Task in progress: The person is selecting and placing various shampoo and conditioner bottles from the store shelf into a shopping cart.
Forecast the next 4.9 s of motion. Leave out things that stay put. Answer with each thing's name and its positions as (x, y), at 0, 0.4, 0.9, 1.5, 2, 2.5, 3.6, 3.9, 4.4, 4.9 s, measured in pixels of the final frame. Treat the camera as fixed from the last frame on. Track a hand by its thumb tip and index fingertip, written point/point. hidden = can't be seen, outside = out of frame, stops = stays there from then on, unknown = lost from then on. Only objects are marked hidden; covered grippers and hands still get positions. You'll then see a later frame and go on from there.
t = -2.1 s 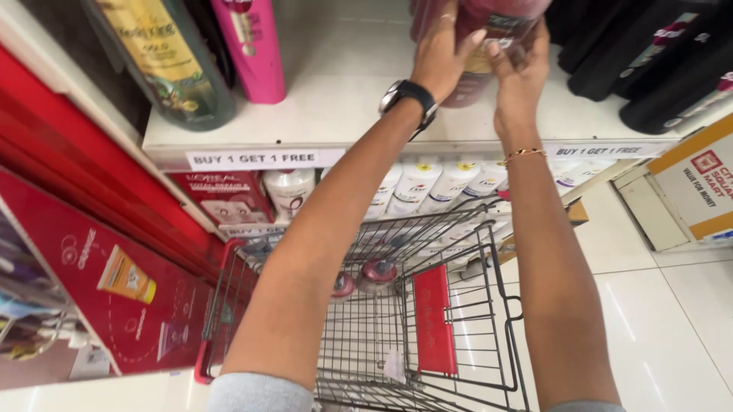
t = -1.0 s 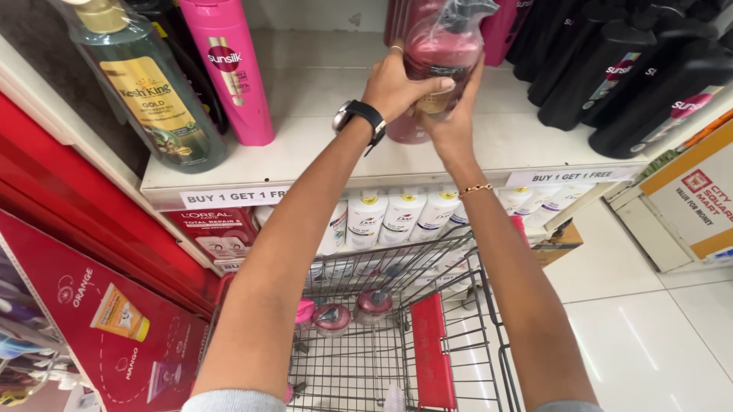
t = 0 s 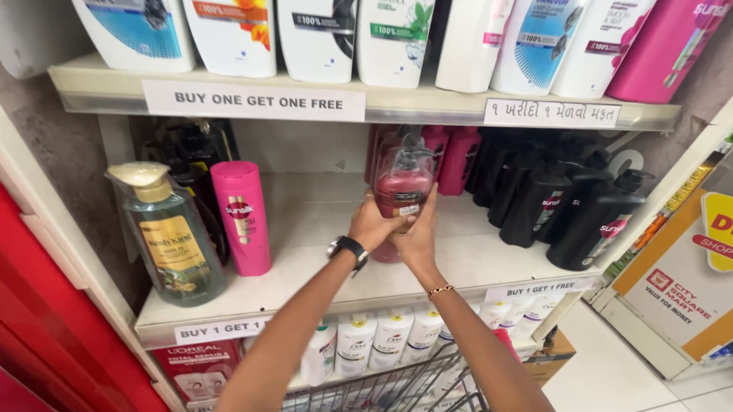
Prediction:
dark red TRESemme pump bottle: (404, 189) (331, 168) (350, 150) (343, 148) (341, 146) (343, 141) (316, 188) stops
dark red TRESemme pump bottle: outside outside outside outside outside outside outside outside outside (357, 395)
left hand: (412, 219)/(378, 194) (339, 174)/(313, 160) (354, 150)/(334, 134) (348, 142)/(329, 130) (353, 141)/(316, 130) (370, 171)/(325, 143) outside outside outside outside/(338, 401)
right hand: (382, 228)/(440, 185) (377, 233)/(416, 192) (371, 200)/(429, 171) (373, 199)/(431, 168) (372, 202)/(430, 173) (371, 203)/(428, 174) outside outside outside outside/(377, 383)

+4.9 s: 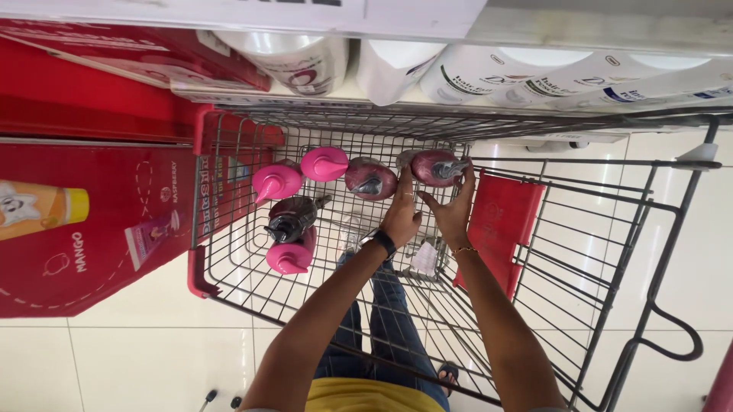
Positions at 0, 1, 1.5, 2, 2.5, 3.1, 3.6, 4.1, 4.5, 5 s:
dark red TRESemme pump bottle: (435, 168) (444, 211) (443, 291) outside hidden hidden hidden hidden hidden hidden
left hand: (419, 214)/(406, 166) (420, 241)/(404, 195) (433, 308)/(420, 253) (433, 410)/(406, 322) unknown
right hand: (419, 193)/(468, 158) (429, 228)/(457, 193) (430, 312)/(458, 254) outside/(484, 343) unknown

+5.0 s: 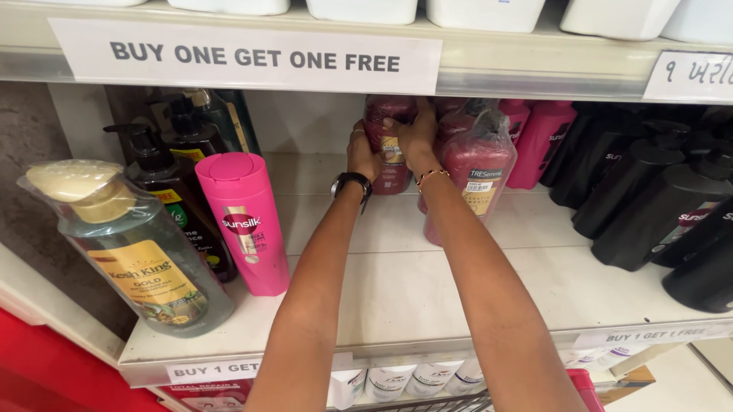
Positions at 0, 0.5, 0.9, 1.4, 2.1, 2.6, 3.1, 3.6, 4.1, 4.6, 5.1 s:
left hand: (390, 155)/(369, 123) (391, 152)/(363, 119) (407, 165)/(356, 138) (390, 287)/(344, 217) outside/(341, 356) outside outside outside outside outside outside
right hand: (385, 124)/(413, 93) (393, 171)/(416, 139) (395, 191)/(415, 152) (408, 287)/(447, 230) outside/(417, 362) outside outside outside outside outside outside

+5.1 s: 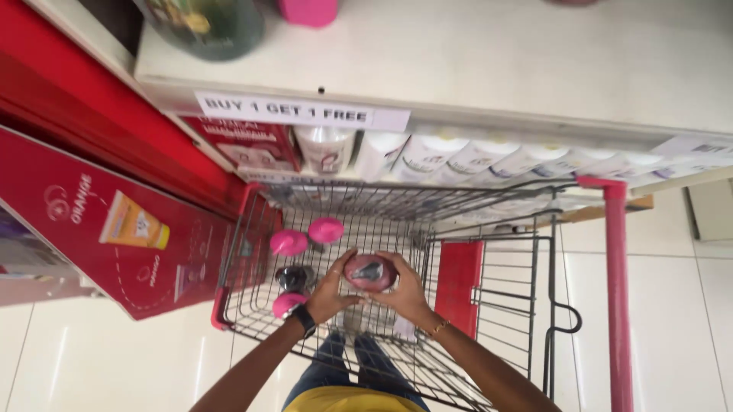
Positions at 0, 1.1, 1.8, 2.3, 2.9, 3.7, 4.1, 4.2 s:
dark red TRESemme pump bottle: (370, 274) hidden outside outside outside outside outside outside
left hand: (365, 303)/(352, 248) (608, 260)/(571, 26) outside outside outside outside outside outside
right hand: (367, 294)/(380, 253) (675, 214)/outside outside outside outside outside outside outside

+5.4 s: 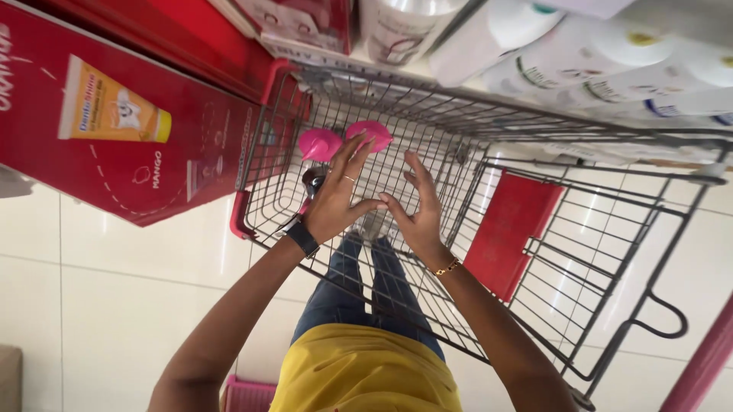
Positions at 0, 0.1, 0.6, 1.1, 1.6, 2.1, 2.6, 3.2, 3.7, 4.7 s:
pink Sunsilk pump bottle: (369, 135) (369, 135) (369, 135) (365, 121) (387, 167) (454, 258) outside hidden outside outside
left hand: (385, 209)/(371, 139) (372, 207)/(359, 143) (367, 191)/(351, 128) (371, 186)/(356, 125) (375, 203)/(368, 144) (418, 267)/(414, 205) (715, 356)/(720, 184) unknown
right hand: (383, 195)/(413, 153) (371, 196)/(398, 155) (362, 166)/(393, 134) (358, 141)/(380, 102) (371, 187)/(394, 154) (412, 272)/(441, 212) (695, 345)/outside unknown

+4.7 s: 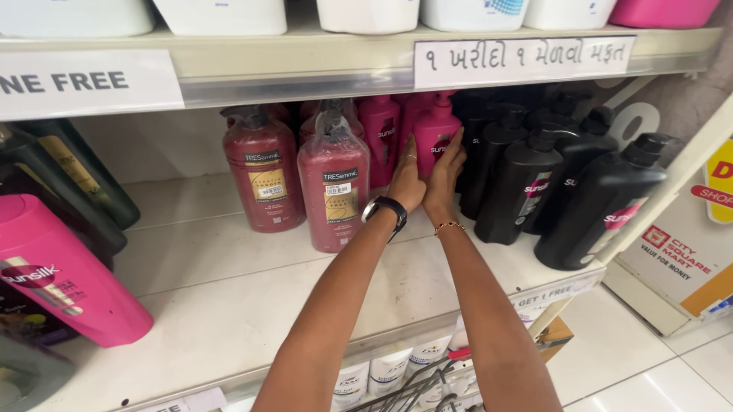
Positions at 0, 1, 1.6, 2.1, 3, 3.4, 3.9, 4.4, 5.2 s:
pink Sunsilk pump bottle: (436, 140) (426, 155) stops
pink Sunsilk pump bottle: outside outside outside outside outside outside outside outside (337, 352)
left hand: (414, 177)/(410, 134) (417, 218)/(392, 164) outside/(223, 385) outside outside outside outside outside outside/(289, 322)
right hand: (421, 161)/(462, 128) (410, 196)/(467, 157) outside/(345, 356) outside outside outside outside outside outside/(384, 329)

